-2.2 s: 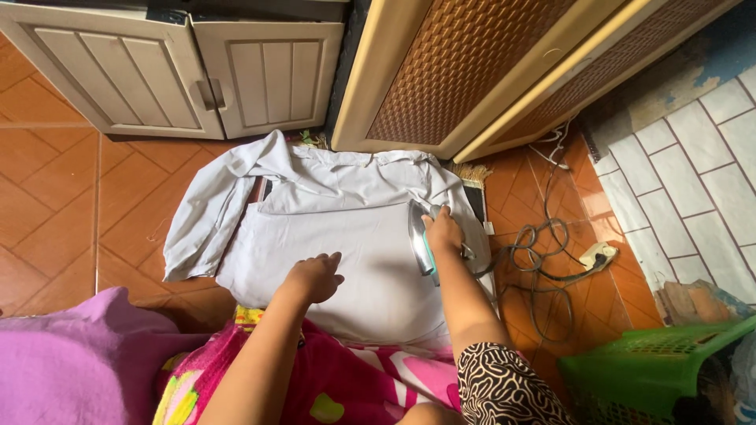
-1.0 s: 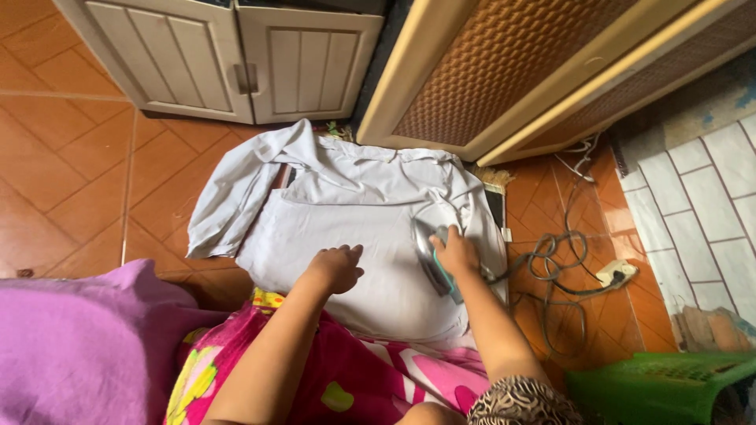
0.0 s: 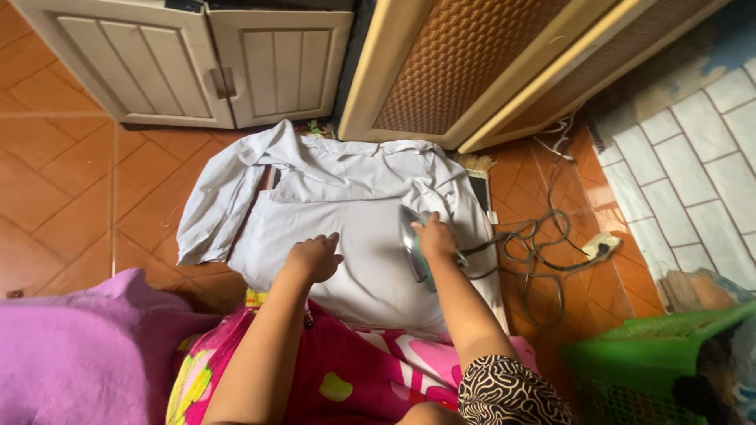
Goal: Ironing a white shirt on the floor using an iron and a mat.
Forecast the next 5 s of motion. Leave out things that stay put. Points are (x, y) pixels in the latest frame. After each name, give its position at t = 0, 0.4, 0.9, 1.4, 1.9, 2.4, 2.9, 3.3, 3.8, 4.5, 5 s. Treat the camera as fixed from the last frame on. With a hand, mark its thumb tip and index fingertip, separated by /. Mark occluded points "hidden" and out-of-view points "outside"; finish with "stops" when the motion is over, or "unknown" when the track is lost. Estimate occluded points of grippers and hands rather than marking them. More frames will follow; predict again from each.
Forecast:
grey and teal clothes iron: (419, 243) (434, 276) (412, 242) (372, 281) (348, 234) (358, 279) (414, 230) (427, 301) (496, 281) (549, 279) (555, 273)
left hand: (341, 259)/(334, 243) (346, 259)/(340, 244) (344, 256)/(339, 240) (344, 253)/(338, 234) (342, 252)/(335, 232) (342, 255)/(337, 236) (341, 254)/(335, 234) (341, 257)/(333, 244) (331, 283)/(320, 260) (281, 258)/(247, 254) (282, 259)/(240, 253)
right hand: (411, 225)/(432, 218) (432, 262)/(448, 254) (410, 226)/(431, 224) (377, 271)/(386, 259) (342, 219)/(359, 209) (350, 272)/(363, 257) (408, 215)/(430, 206) (414, 303)/(427, 283) (477, 247)/(494, 254) (568, 271)/(570, 271) (559, 269)/(563, 274)

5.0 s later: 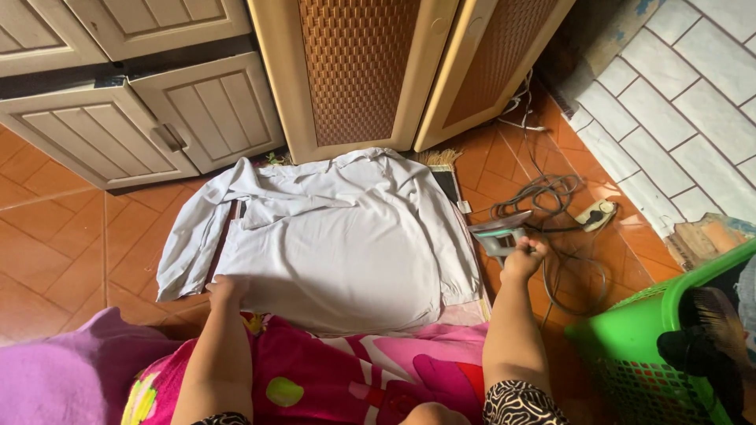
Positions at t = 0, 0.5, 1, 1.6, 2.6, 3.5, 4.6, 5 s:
grey and teal clothes iron: (504, 237) (501, 238) (493, 241) (493, 241) (493, 241) (493, 241) (493, 241) (485, 233)
white long-sleeved shirt: (331, 236) (337, 244) (334, 241) (339, 230) (343, 224) (368, 117) (358, 231) (358, 231)
left hand: (252, 274)/(217, 275) (242, 279)/(225, 282) (234, 272)/(231, 278) (262, 251)/(248, 262) (236, 239)/(249, 236) (144, 85)/(156, 80) (254, 293)/(246, 288) (289, 306)/(286, 296)
right hand: (528, 237)/(535, 241) (527, 240)/(536, 240) (465, 240)/(471, 235) (418, 291)/(428, 281) (480, 257)/(470, 256) (595, 137)/(577, 127) (502, 269)/(526, 266) (504, 237)/(523, 233)

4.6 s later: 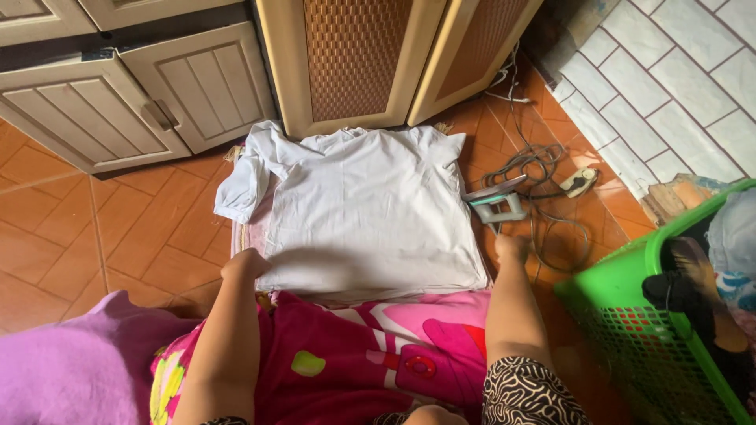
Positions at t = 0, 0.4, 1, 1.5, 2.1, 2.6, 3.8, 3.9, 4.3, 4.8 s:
grey and teal clothes iron: (497, 203) (494, 196) (317, 229) (261, 203) (226, 246) (232, 202) (231, 230) (222, 242) (220, 224) (252, 242)
left hand: (266, 268)/(257, 264) (300, 280)/(295, 271) (241, 237)/(244, 233) (243, 215)/(238, 203) (237, 208)/(229, 201) (235, 209)/(229, 202) (247, 211)/(240, 208) (248, 210)/(240, 208) (245, 209)/(237, 205) (247, 206)/(237, 202)
right hand: (502, 234)/(524, 231) (505, 204)/(521, 200) (343, 237)/(340, 220) (288, 201)/(300, 189) (274, 272)/(283, 252) (270, 201)/(284, 188) (271, 239)/(285, 223) (265, 254)/(278, 239) (251, 222)/(263, 211) (306, 245)/(324, 234)

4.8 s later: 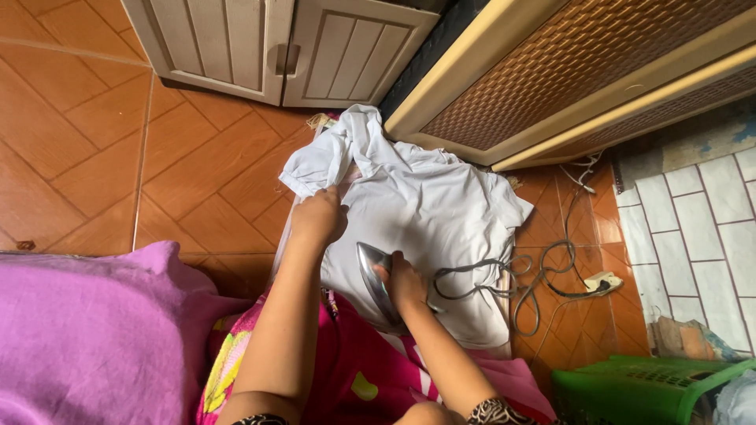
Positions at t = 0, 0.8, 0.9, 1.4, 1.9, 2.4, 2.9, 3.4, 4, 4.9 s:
grey and teal clothes iron: (383, 283) (347, 279) (348, 282) (390, 257) (515, 345) (472, 342) (547, 345) (603, 375) (604, 346) (622, 363)
white long-sleeved shirt: (411, 230) (411, 230) (411, 230) (411, 230) (411, 230) (411, 230) (411, 230) (417, 234) (385, 234) (366, 224)
left hand: (346, 207)/(332, 195) (347, 206)/(333, 195) (346, 206)/(333, 195) (348, 222)/(333, 206) (362, 260)/(345, 239) (342, 252)/(332, 241) (355, 253)/(341, 245) (356, 223)/(343, 224) (346, 221)/(332, 201) (419, 334)/(420, 317)
right hand: (373, 263)/(393, 258) (332, 273)/(348, 261) (327, 281)/(345, 268) (370, 227)/(387, 223) (471, 297)/(492, 297) (395, 305)/(412, 295) (493, 292)/(513, 292) (541, 313)/(543, 319) (559, 305)/(554, 307) (569, 328)/(563, 324)

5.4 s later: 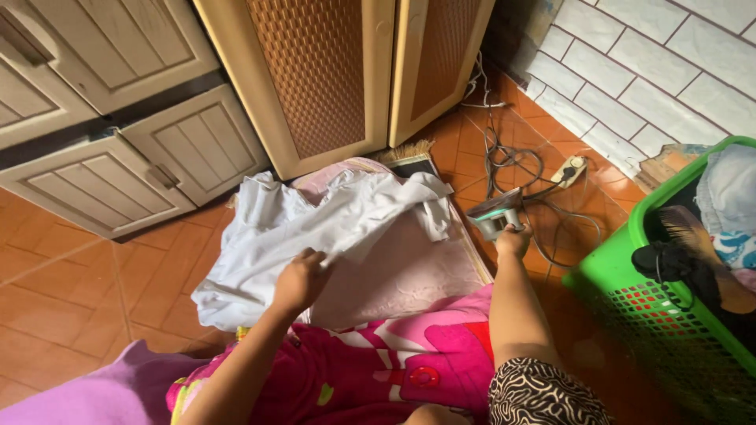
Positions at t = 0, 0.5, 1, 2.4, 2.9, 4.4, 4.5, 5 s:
grey and teal clothes iron: (496, 215) (493, 218) (493, 218) (493, 218) (493, 218) (337, 222) (327, 232) (372, 211)
white long-sleeved shirt: (305, 238) (306, 237) (309, 236) (333, 198) (337, 214) (321, 205) stops
left hand: (338, 269)/(329, 264) (292, 260)/(289, 256) (241, 262)/(233, 264) (280, 250)/(283, 252) (288, 290)/(282, 291) (313, 288)/(287, 258) (313, 290)/(282, 259) (307, 284)/(291, 258)
right hand: (510, 220)/(522, 221) (458, 220)/(462, 213) (460, 216)/(459, 220) (489, 244)/(490, 247) (497, 259)/(506, 260) (347, 246)/(355, 228) (328, 257)/(337, 239) (376, 216)/(391, 207)

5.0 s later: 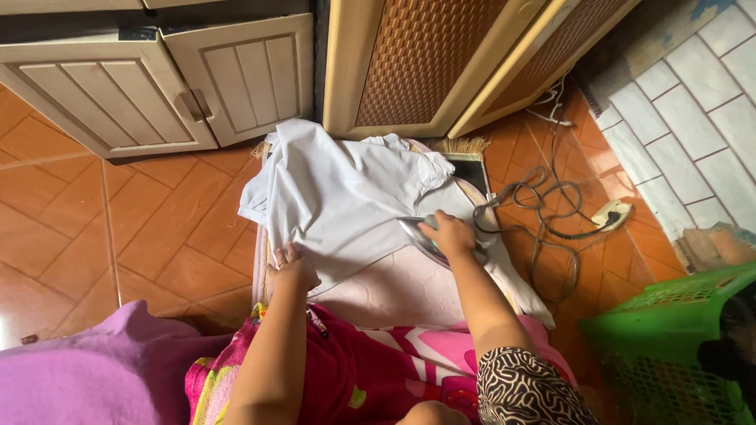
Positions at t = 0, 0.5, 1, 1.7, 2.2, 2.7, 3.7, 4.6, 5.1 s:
grey and teal clothes iron: (437, 240) (365, 254) (408, 234) (331, 269) (322, 274) (379, 262) (340, 257) (366, 274) (332, 271)
left hand: (316, 282)/(302, 246) (326, 235)/(306, 207) (320, 229)/(303, 204) (311, 216)/(293, 192) (309, 216)/(293, 194) (317, 226)/(301, 204) (322, 224)/(303, 202) (324, 219)/(304, 198) (323, 217)/(300, 196)
right hand: (414, 228)/(432, 221) (352, 253)/(370, 240) (396, 214)/(417, 211) (325, 277)/(344, 264) (298, 285)/(318, 269) (367, 257)/(382, 249) (320, 259)/(336, 249) (360, 265)/(381, 255) (315, 276)/(332, 263)

